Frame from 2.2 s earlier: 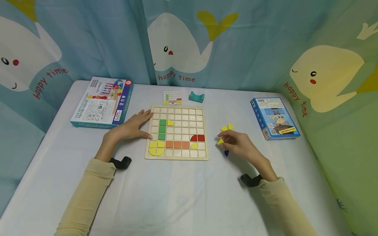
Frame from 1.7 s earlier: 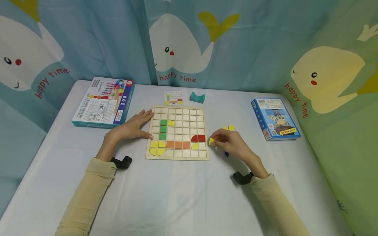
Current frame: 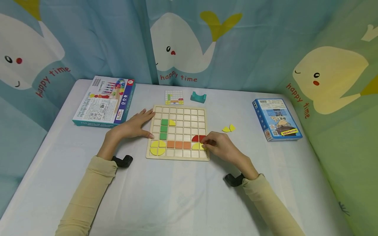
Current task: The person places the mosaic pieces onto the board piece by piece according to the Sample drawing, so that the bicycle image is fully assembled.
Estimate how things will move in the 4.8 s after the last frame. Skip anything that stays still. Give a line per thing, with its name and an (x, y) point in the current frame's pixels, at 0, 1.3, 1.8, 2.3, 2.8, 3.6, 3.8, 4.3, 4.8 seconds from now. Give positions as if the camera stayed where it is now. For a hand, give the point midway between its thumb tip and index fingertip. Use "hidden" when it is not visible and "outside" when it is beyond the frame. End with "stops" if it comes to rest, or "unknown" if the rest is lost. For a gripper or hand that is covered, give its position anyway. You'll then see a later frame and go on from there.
yellow quarter-circle mosaic piece: (226, 130) (225, 130) (225, 129) (225, 130) (221, 133) (208, 138) (204, 141) (198, 149) (195, 152)
right hand: (209, 145) (234, 129) (234, 129) (235, 129) (231, 132) (216, 137) (213, 140) (207, 147) (204, 152)

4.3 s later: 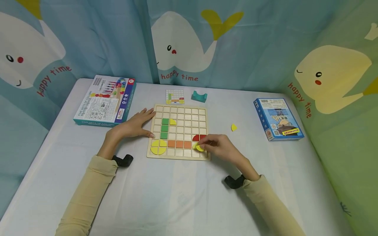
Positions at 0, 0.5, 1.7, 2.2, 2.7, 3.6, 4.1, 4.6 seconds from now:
yellow quarter-circle mosaic piece: (234, 127) (234, 127) (234, 127) (234, 127) (234, 127) (233, 127) (230, 129) (225, 131)
right hand: (208, 147) (205, 151) (206, 153) (217, 144) (234, 134) (243, 129) (240, 130) (235, 132)

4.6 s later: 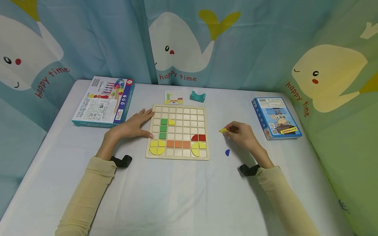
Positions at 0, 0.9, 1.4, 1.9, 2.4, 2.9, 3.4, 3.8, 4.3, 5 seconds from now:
yellow quarter-circle mosaic piece: (223, 130) (210, 147) (204, 152) stops
right hand: (234, 132) (219, 144) (214, 150) (212, 152) (213, 148) (214, 147) (226, 148) (235, 150) (237, 152) (230, 149)

